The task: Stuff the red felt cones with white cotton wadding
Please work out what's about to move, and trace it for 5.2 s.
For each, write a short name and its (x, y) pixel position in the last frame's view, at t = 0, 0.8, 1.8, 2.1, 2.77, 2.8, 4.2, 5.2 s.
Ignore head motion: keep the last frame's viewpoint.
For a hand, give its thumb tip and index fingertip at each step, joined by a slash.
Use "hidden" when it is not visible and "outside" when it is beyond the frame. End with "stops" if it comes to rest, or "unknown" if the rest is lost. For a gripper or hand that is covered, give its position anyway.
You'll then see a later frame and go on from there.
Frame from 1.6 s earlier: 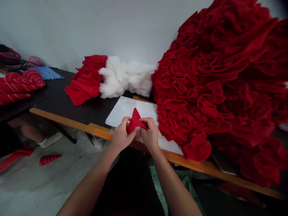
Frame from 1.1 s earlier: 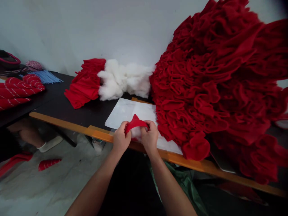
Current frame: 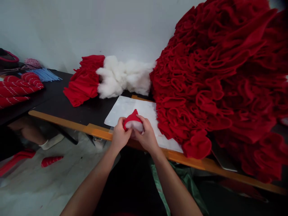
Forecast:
red felt cone with white stuffing: (134, 122) (131, 118) (133, 118) (133, 123) (129, 124) (129, 124) (131, 120) (126, 128)
left hand: (129, 128)/(128, 122) (126, 127)/(128, 120) (129, 129)/(130, 122) (126, 130)/(128, 126) (123, 131)/(123, 129) (122, 132)/(122, 130) (111, 128)/(112, 123) (121, 128)/(120, 114)
right hand: (136, 130)/(135, 115) (137, 127)/(138, 117) (140, 128)/(137, 119) (141, 129)/(140, 123) (140, 129)/(137, 125) (140, 129)/(137, 125) (140, 127)/(142, 125) (136, 143)/(133, 137)

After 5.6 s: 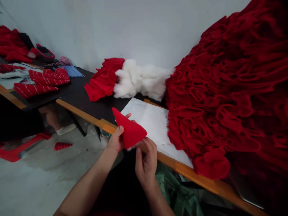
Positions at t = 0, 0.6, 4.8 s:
red felt cone with white stuffing: (130, 130) (132, 132) (136, 132)
left hand: (121, 125)/(129, 115) (129, 127)/(133, 118) (139, 130)/(138, 125)
right hand: (139, 148)/(140, 139) (139, 143)/(135, 135) (137, 137)/(151, 124)

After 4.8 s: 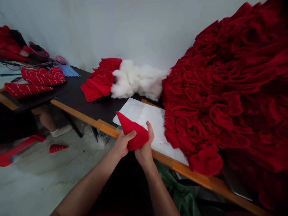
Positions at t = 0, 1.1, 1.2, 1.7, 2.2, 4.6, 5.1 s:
left hand: (136, 130)/(135, 125) (127, 124)/(127, 119) (127, 124)/(128, 119) (121, 121)/(129, 118) (128, 124)/(130, 118) (142, 146)/(141, 125) (137, 135)/(136, 123)
right hand: (135, 137)/(149, 124) (144, 140)/(149, 133) (143, 140)/(148, 133) (138, 144)/(133, 139) (134, 142)/(131, 136) (129, 140)/(151, 124) unknown

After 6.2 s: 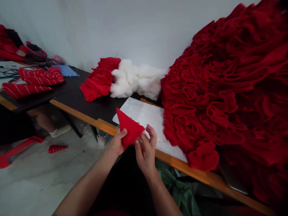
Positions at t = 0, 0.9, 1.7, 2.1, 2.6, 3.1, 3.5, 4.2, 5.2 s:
red felt cone with white stuffing: (130, 128) (129, 129) (139, 126) (138, 126) (141, 129) (142, 131) (142, 130) (142, 129) (142, 127)
left hand: (127, 127)/(130, 119) (123, 123)/(130, 119) (136, 133)/(127, 125) (131, 135)/(128, 128) (134, 135)/(134, 129) (136, 135)/(134, 129) (134, 131)/(130, 126) (137, 131)/(132, 126) (129, 121)/(133, 121)
right hand: (139, 140)/(138, 131) (145, 136)/(147, 127) (144, 136)/(146, 129) (142, 137)/(147, 127) (146, 136)/(147, 129) (149, 136)/(148, 130) (147, 136)/(149, 130) (144, 135)/(150, 126) (150, 127)/(150, 124)

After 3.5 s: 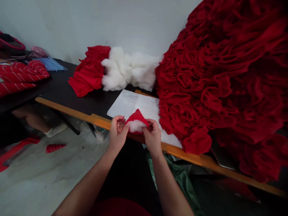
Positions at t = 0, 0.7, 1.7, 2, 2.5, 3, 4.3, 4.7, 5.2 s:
red felt cone with white stuffing: (137, 122) (137, 121) (137, 119) (129, 118) (130, 116) (128, 116) (128, 114) (126, 114) (122, 110)
left hand: (129, 124)/(124, 119) (132, 123)/(126, 118) (123, 113)/(127, 114) (122, 109)/(128, 109) (125, 110)/(131, 113) (124, 111)/(129, 112) (125, 111)/(132, 110) (121, 111)/(129, 112) (124, 111)/(117, 103)
right hand: (143, 127)/(144, 121) (140, 126)/(146, 117) (145, 118)/(145, 115) (142, 122)/(142, 116) (135, 124)/(130, 118) (135, 124)/(130, 119) (138, 122)/(132, 113) (131, 125)/(126, 117) (132, 118)/(130, 113)

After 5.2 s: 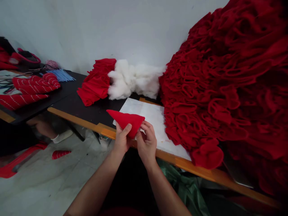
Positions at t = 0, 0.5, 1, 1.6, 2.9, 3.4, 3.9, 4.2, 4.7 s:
red felt cone with white stuffing: (128, 122) (134, 125) (183, 168) (164, 149) (133, 122) (118, 98) (117, 100) (121, 101) (122, 95)
small tuft of white cotton wadding: hidden hidden hidden hidden hidden hidden (129, 94) (134, 98) (133, 94)
left hand: (130, 124)/(124, 115) (137, 124)/(131, 117) (198, 188)/(182, 158) (171, 159)/(163, 139) (128, 119)/(130, 115) (109, 94)/(113, 91) (108, 96)/(115, 93) (112, 96)/(118, 93) (113, 89)/(119, 86)
right hand: (138, 131)/(137, 126) (155, 140)/(155, 132) (202, 192)/(195, 173) (179, 161)/(172, 153) (155, 125)/(150, 123) (131, 99)/(130, 92) (128, 94)/(128, 95) (136, 96)/(138, 98) (132, 95)/(132, 95)

